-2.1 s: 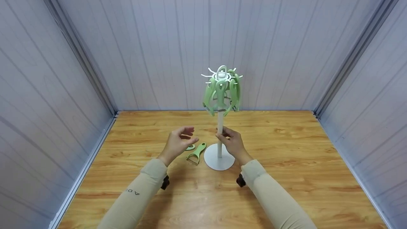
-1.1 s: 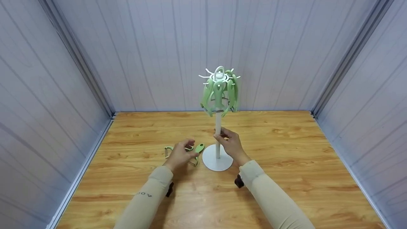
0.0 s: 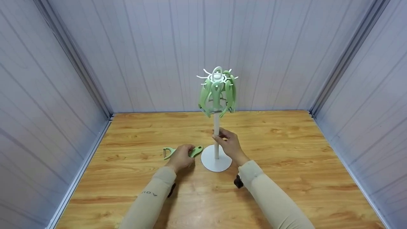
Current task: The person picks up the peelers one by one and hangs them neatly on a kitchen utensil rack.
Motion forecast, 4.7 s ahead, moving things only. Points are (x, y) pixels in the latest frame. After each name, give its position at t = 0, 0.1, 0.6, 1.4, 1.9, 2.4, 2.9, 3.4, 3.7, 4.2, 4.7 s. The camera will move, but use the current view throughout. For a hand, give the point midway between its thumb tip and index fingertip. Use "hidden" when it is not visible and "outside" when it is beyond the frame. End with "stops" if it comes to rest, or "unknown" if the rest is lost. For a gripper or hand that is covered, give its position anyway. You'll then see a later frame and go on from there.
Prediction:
green vegetable peeler: (193, 153) (192, 154) (189, 156) (186, 148) (184, 138) (182, 132) (181, 121) (182, 112) (182, 106) (184, 93) (188, 87)
left hand: (192, 152) (191, 153) (189, 156) (186, 146) (184, 138) (183, 131) (183, 121) (183, 111) (183, 105) (184, 92) (188, 85)

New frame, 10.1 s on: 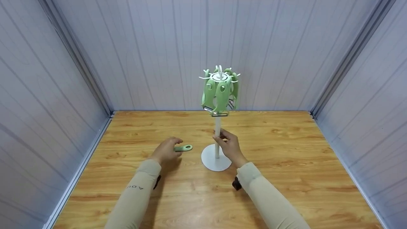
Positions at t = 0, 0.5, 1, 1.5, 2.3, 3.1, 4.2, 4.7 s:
mint green vegetable peeler: (179, 149) (179, 149) (179, 153) (179, 148) (180, 134) (184, 121) (187, 100) (191, 91)
left hand: (180, 146) (178, 148) (176, 156) (179, 149) (181, 133) (184, 119) (187, 98) (190, 89)

